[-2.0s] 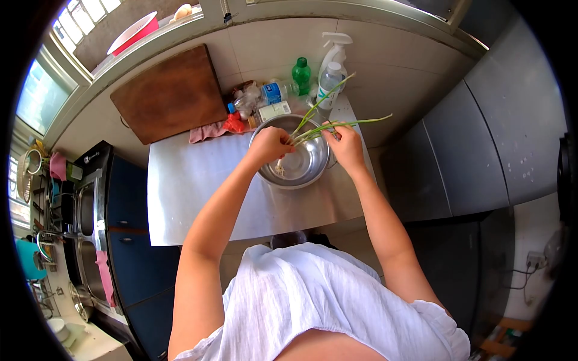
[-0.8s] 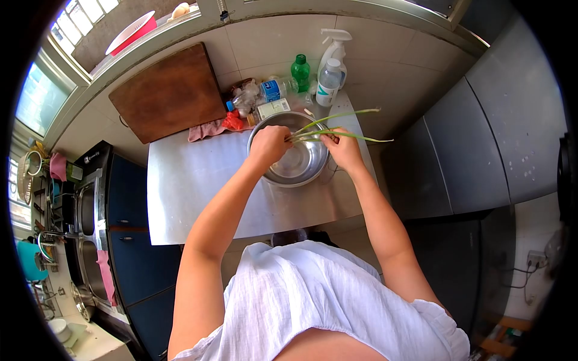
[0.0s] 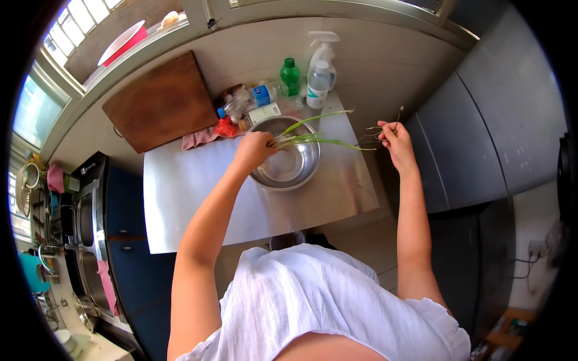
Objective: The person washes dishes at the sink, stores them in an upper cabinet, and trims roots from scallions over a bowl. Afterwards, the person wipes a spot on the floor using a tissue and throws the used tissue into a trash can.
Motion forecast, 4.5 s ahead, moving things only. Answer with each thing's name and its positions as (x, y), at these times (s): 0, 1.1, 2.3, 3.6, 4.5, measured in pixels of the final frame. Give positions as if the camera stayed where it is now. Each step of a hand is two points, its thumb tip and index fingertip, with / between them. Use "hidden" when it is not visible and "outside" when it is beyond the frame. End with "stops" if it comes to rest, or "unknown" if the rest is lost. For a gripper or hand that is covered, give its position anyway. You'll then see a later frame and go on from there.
withered scallion trimmings: (382, 132) (364, 115) (390, 159) (283, 246) (286, 243)
left hand: (275, 152)/(270, 146) (278, 155)/(274, 150) (280, 154)/(276, 149) (248, 322)/(248, 319) (254, 318)/(254, 315)
right hand: (384, 126)/(384, 127) (362, 115)/(367, 114) (392, 152)/(389, 155) (281, 257)/(280, 254) (286, 249)/(287, 246)

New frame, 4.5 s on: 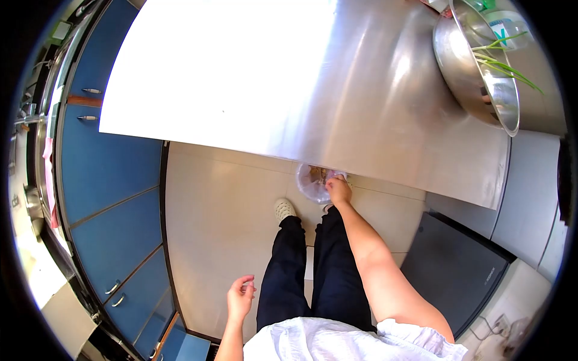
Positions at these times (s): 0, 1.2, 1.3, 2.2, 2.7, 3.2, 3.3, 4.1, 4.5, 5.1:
bunch of green scallions: (497, 60) (497, 60) (497, 60) (480, 48) (464, 39) (471, 55) (472, 56) (480, 30) stops
stainless steel bowl: (477, 65) (477, 65) (477, 65) (482, 61) (489, 57) (506, 73) (508, 75) (478, 44) (475, 37) (479, 38)
left hand: (252, 283)/(252, 278) (337, 241)/(337, 227) (394, 223)/(393, 206) (499, 61)/(489, 43) (488, 50)/(475, 33) (500, 71)/(489, 45) (502, 76)/(491, 48) (482, 54)/(471, 31) (480, 64)/(456, 42) (478, 61)/(454, 49)
right hand: (326, 188)/(328, 184) (517, 150)/(496, 138) (521, 123)/(497, 115) (525, 132)/(518, 122) (530, 125)/(524, 123) (542, 136)/(534, 130) (543, 137)/(536, 131) (515, 91)/(511, 86) (513, 81)/(507, 73) (512, 84)/(506, 72)

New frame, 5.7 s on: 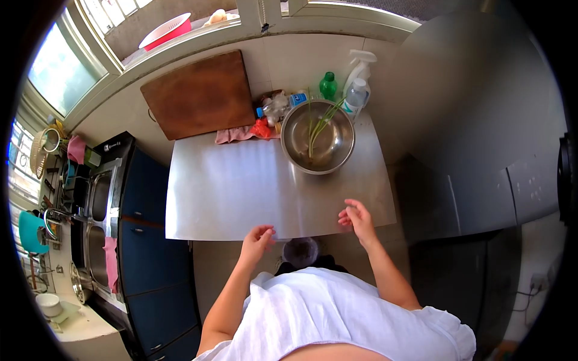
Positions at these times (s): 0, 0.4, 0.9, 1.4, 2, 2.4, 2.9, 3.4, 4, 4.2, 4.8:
left hand: (271, 231)/(272, 228) (286, 267)/(286, 267) (374, 309)/(373, 312) outside outside outside unknown
right hand: (348, 208)/(345, 202) (342, 280)/(339, 275) (377, 338)/(375, 332) outside outside outside unknown

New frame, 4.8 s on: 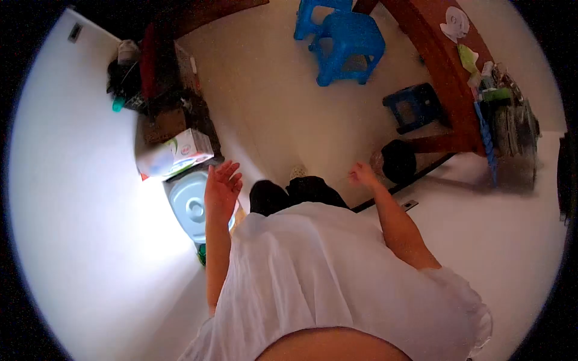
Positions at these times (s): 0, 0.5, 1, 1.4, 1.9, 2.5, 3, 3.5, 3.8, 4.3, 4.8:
blue plastic stool: (318, 13) (318, 13) (318, 13) (318, 13) (318, 13) (328, 8) outside (368, 17) stops
yellow-green tissue pack: (468, 59) (468, 59) (468, 59) (468, 59) (468, 59) (468, 59) (468, 59) (468, 59) (468, 59) (468, 59) (492, 57)
left hand: (209, 164)/(227, 158) (196, 42)/(210, 42) outside (244, 1)/(253, 5) outside/(317, 6) outside outside outside outside outside (359, 5)/(359, 13)
right hand: (354, 163)/(352, 167) (340, 91)/(340, 97) (343, 80)/(342, 89) (350, 44)/(349, 51) (351, 13)/(351, 22) outside outside outside outside (487, 65)/(490, 68) (507, 64)/(509, 70)

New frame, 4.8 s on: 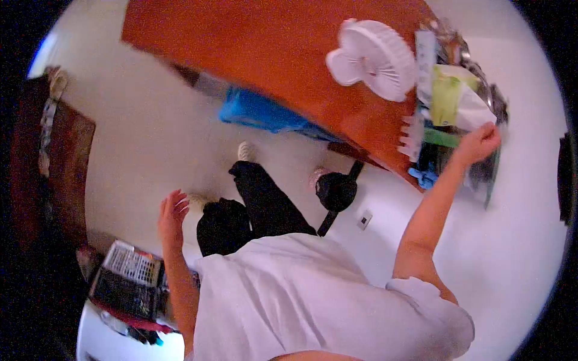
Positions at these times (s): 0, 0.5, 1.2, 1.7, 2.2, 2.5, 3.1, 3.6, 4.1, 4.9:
white tissue: (473, 110) (468, 113) (201, 94) (210, 79) (218, 80) (216, 83) (192, 104) (183, 119) (173, 145) (154, 113)
yellow-green tissue pack: (449, 94) (427, 112) (297, 109) hidden hidden hidden hidden hidden hidden hidden
left hand: (169, 196)/(179, 190) (143, 260)/(150, 255) (136, 194)/(144, 192) (148, 136)/(152, 135) (148, 144)/(152, 143) (148, 147)/(152, 147) (152, 145)/(155, 145) (160, 142)/(159, 140) (170, 142)/(170, 143) (160, 160)/(162, 160)
right hand: (481, 115)/(480, 117) (481, 122)/(485, 118) (195, 103)/(197, 97) (212, 66)/(216, 64) (214, 74)/(216, 71) (214, 76)/(217, 74) (193, 99)/(193, 97) (186, 123)/(184, 121) (171, 144)/(171, 141) (158, 117)/(153, 115)

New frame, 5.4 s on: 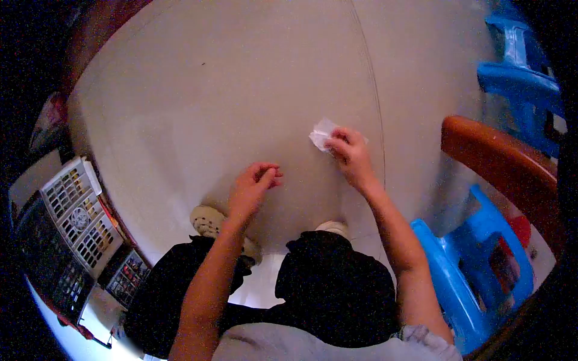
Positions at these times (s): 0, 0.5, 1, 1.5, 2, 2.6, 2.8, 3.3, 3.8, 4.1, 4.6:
white tissue: (325, 136) (314, 198) (294, 196) (332, 171) (429, 128) (429, 143) (426, 168) (396, 154) (390, 160) (408, 189) (425, 135)
left hand: (271, 168)/(275, 166) (302, 178)/(305, 170) (300, 193)/(299, 185) (304, 195)/(300, 176) (285, 201)/(284, 189) (290, 190)/(291, 180) (285, 183)/(285, 176) (299, 169)/(300, 163) (293, 164)/(294, 157) stops
right hand: (337, 145)/(334, 137) (322, 197)/(318, 191) (309, 200)/(308, 190) (352, 170)/(346, 158) (425, 139)/(430, 130) (428, 158)/(431, 143) (434, 183)/(438, 170) (408, 165)/(413, 154) (400, 170)/(405, 166) (406, 192)/(411, 190) (430, 148)/(433, 140)

